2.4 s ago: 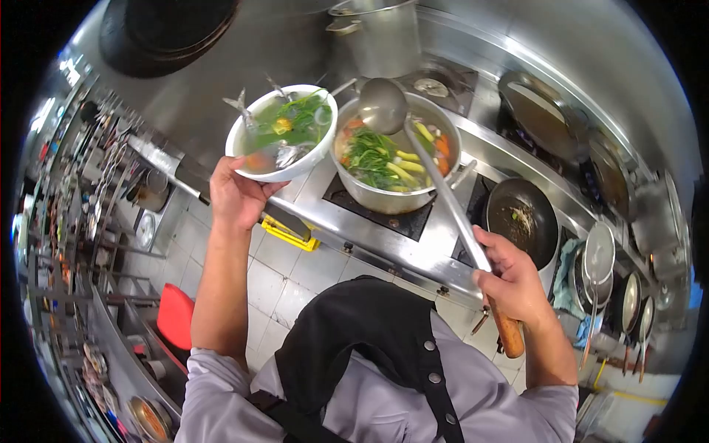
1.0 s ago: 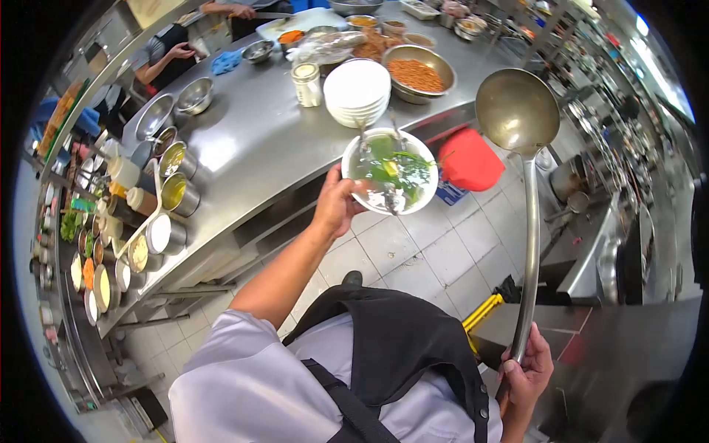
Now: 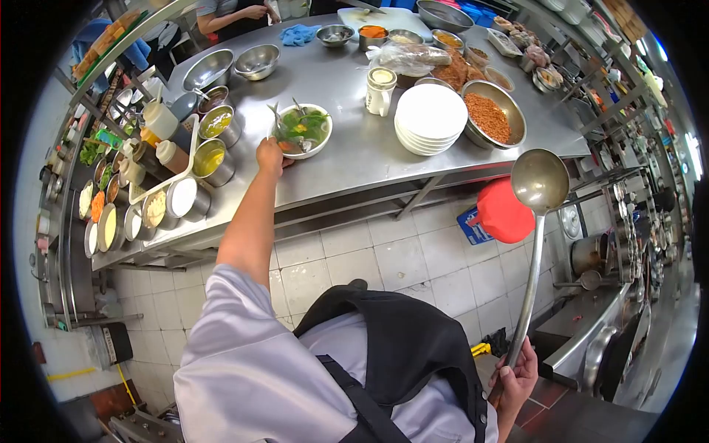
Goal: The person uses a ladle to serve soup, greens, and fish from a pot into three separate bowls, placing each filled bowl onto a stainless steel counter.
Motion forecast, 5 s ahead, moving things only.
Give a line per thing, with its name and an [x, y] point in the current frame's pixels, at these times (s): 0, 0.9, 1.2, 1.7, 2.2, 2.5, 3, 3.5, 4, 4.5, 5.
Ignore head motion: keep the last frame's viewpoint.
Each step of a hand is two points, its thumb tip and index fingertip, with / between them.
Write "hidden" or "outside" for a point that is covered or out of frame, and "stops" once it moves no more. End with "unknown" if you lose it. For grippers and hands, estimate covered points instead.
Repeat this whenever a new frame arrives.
long steel ladle with wooden handle: [535, 264] [528, 255] [529, 258] [532, 264] [529, 252] [540, 256] [552, 278] [554, 323] outside outside outside
white bowl: [301, 131] [289, 128] [284, 126] [298, 122] [298, 122] [298, 122] [298, 122] [298, 122] hidden hidden hidden
white bowl: [431, 112] [431, 112] [431, 112] [431, 112] [431, 112] [432, 111] [421, 110] [456, 91] [483, 331] outside outside
left hand: [273, 137]/[280, 136] [342, 127]/[340, 125] [329, 115]/[326, 112] [300, 117]/[298, 119] [302, 143]/[307, 149] [414, 104]/[401, 92] [409, 89]/[411, 79] [432, 108]/[441, 97] [487, 323]/[487, 322] outside outside
right hand: [503, 367]/[523, 337] [504, 354]/[521, 325] [500, 357]/[518, 329] [504, 349]/[521, 326] [506, 341]/[522, 316] [521, 329]/[532, 307] [523, 338]/[536, 321] [513, 369]/[525, 352] outside outside outside

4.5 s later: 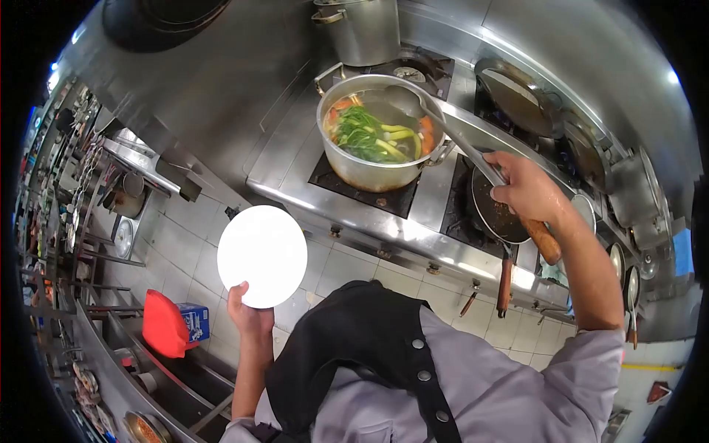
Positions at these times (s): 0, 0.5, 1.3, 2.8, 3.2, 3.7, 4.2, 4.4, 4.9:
long steel ladle with wooden handle: [471, 153] [446, 140] [425, 155] [448, 153] [442, 176] [431, 179] [426, 175] [436, 169] [452, 149]
white bowl: [263, 256] [272, 209] [265, 193] [272, 193] [262, 194] [268, 193] [266, 188] [270, 188] [272, 158]
whole silver fish: hidden hidden hidden hidden [358, 112] [352, 117] [363, 109] [376, 111] [389, 95]
left hand: [244, 284]/[248, 263] [248, 223]/[253, 207] [240, 198]/[248, 185] [245, 199]/[253, 187] [236, 202]/[244, 188] [242, 200]/[250, 186] [238, 196]/[247, 183] [242, 194]/[251, 182] [238, 158]/[251, 150]
right hand: [500, 195]/[489, 159] [474, 167]/[463, 147] [442, 165]/[432, 162] [479, 165]/[464, 165] [495, 207]/[470, 195] [472, 200]/[446, 190] [470, 214]/[451, 194] [480, 206]/[460, 189] [517, 198]/[489, 177]

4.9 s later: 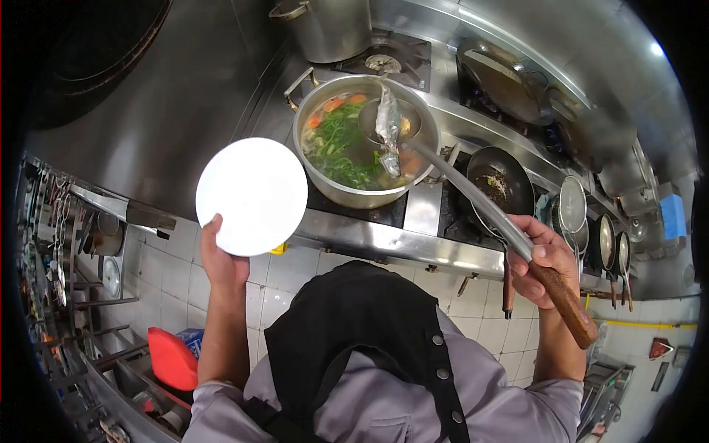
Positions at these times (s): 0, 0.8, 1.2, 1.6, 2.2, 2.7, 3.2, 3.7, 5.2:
long steel ladle with wooden handle: [468, 188] [475, 201] [476, 212] [519, 192] [459, 185] [435, 192] [521, 195] [593, 154] [469, 220]
white bowl: [251, 196] [365, 117] [363, 119] [354, 114] [246, 134] [238, 164] [260, 142] [296, 127] [282, 131]
whole silver fish: [388, 122] [382, 106] [376, 112] [355, 110] [253, 126] [243, 158] [265, 138] [299, 120] [287, 128]
left hand: [215, 216]/[226, 197] [330, 100]/[335, 106] [331, 105]/[334, 109] [314, 105]/[319, 108] [193, 147]/[215, 130] [190, 180]/[211, 162] [211, 153]/[230, 142] [250, 125]/[264, 123] [234, 135]/[253, 129]
right hand: [539, 250]/[507, 219] [544, 299]/[517, 243] [513, 319]/[511, 253] [570, 305]/[554, 241] [480, 263]/[484, 213] [495, 235]/[469, 211] [597, 267]/[561, 217] [675, 319]/[642, 234] [519, 277]/[499, 243]

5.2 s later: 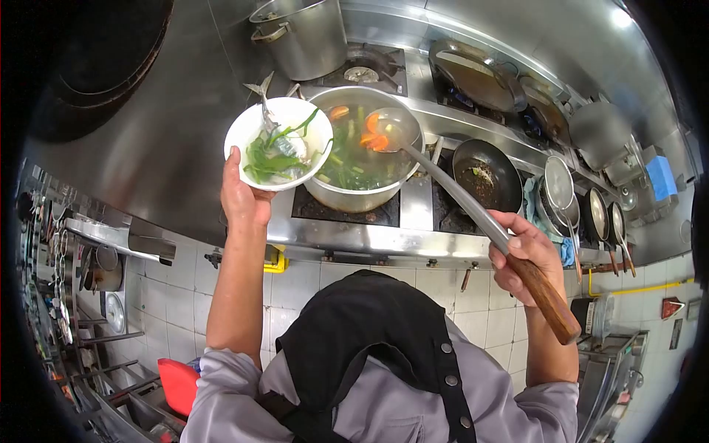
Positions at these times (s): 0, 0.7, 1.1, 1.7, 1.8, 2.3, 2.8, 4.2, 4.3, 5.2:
long steel ladle with wooden handle: [460, 197] [463, 197] [427, 189] [441, 200] [436, 203] [465, 182] [443, 191] [471, 227] [465, 218] [405, 207]
white bowl: [278, 143] [282, 143] [298, 135] [291, 128] [288, 130] [285, 140] [318, 132] [294, 134] [293, 138] [222, 362]
whole silver fish: [282, 140] [287, 141] [291, 115] [297, 125] [295, 126] [290, 136] [321, 123] [296, 126] [294, 129] [214, 358]
left hand: [234, 149]/[250, 144] [240, 146]/[256, 143] [256, 135]/[268, 135] [243, 130]/[262, 128] [241, 136]/[258, 129] [242, 145]/[256, 142] [271, 128]/[289, 127] [250, 135]/[267, 131] [248, 139]/[265, 134] [206, 390]/[205, 369]
right hand: [514, 240]/[490, 215] [523, 252]/[500, 220] [506, 293]/[485, 224] [467, 260]/[461, 218] [460, 253]/[453, 215] [552, 252]/[513, 209] [485, 306]/[482, 234] [541, 364]/[528, 287] [538, 373]/[520, 291] [424, 290]/[417, 264]

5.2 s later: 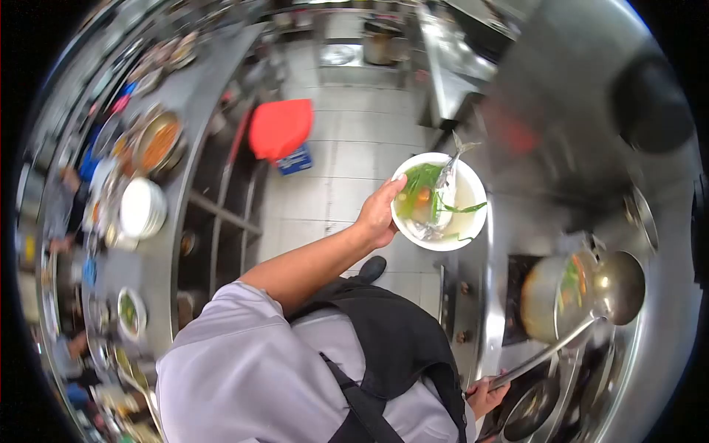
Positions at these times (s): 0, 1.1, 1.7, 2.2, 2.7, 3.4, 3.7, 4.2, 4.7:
long steel ladle with wooden handle: [554, 348] [325, 115] [277, 53] [232, 73] [216, 93] [218, 94] [232, 89] [246, 88] [250, 103]
white bowl: [439, 202] [201, 103] [186, 88] [127, 189] [155, 337] [150, 347] [142, 339] [135, 332] [133, 330]
whole silver fish: [444, 194] [200, 100] [185, 85] [120, 188] [153, 338] [148, 347] [139, 340] [133, 333] [132, 332]
left hand: [404, 176]/[417, 177] [185, 116]/[192, 114] [170, 104]/[180, 98] [117, 222]/[122, 215] [168, 366]/[168, 358] [158, 369]/[168, 365] [148, 356]/[160, 356] [141, 345]/[152, 349] [138, 238]/[141, 244]
right hand: [485, 379]/[503, 369] [329, 187]/[335, 168] [301, 81]/[300, 76] [260, 91]/[257, 89] [243, 115]/[241, 111] [243, 117]/[242, 111] [257, 116]/[256, 109] [271, 115]/[269, 109] [272, 128]/[271, 123]

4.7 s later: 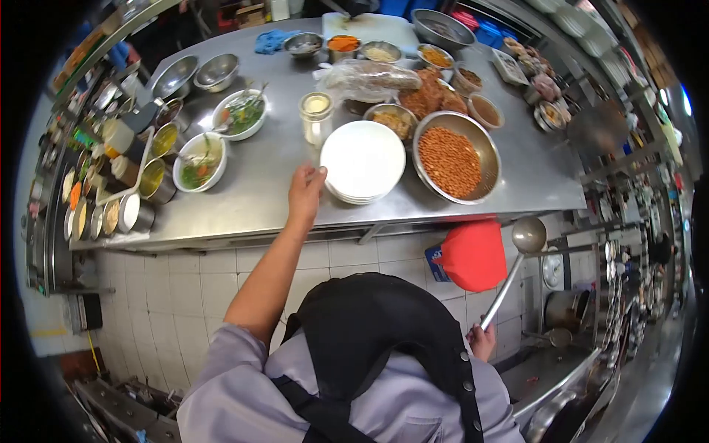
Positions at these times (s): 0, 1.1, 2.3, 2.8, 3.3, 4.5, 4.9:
long steel ladle with wooden handle: [506, 285] [518, 260] [523, 262] [533, 240] [534, 259] outside outside
white bowl: [362, 159] [362, 159] [373, 162] [375, 159] [321, 113] [401, 413] outside
left hand: [321, 170]/[315, 165] [276, 150]/[250, 141] [341, 153]/[335, 146] [337, 145]/[330, 140] [295, 128]/[287, 121] [389, 405]/[405, 402] outside
right hand: [477, 324]/[483, 315] [493, 301]/[497, 293] [497, 298]/[500, 289] [512, 279]/[514, 270] [506, 291]/[511, 282] outside outside

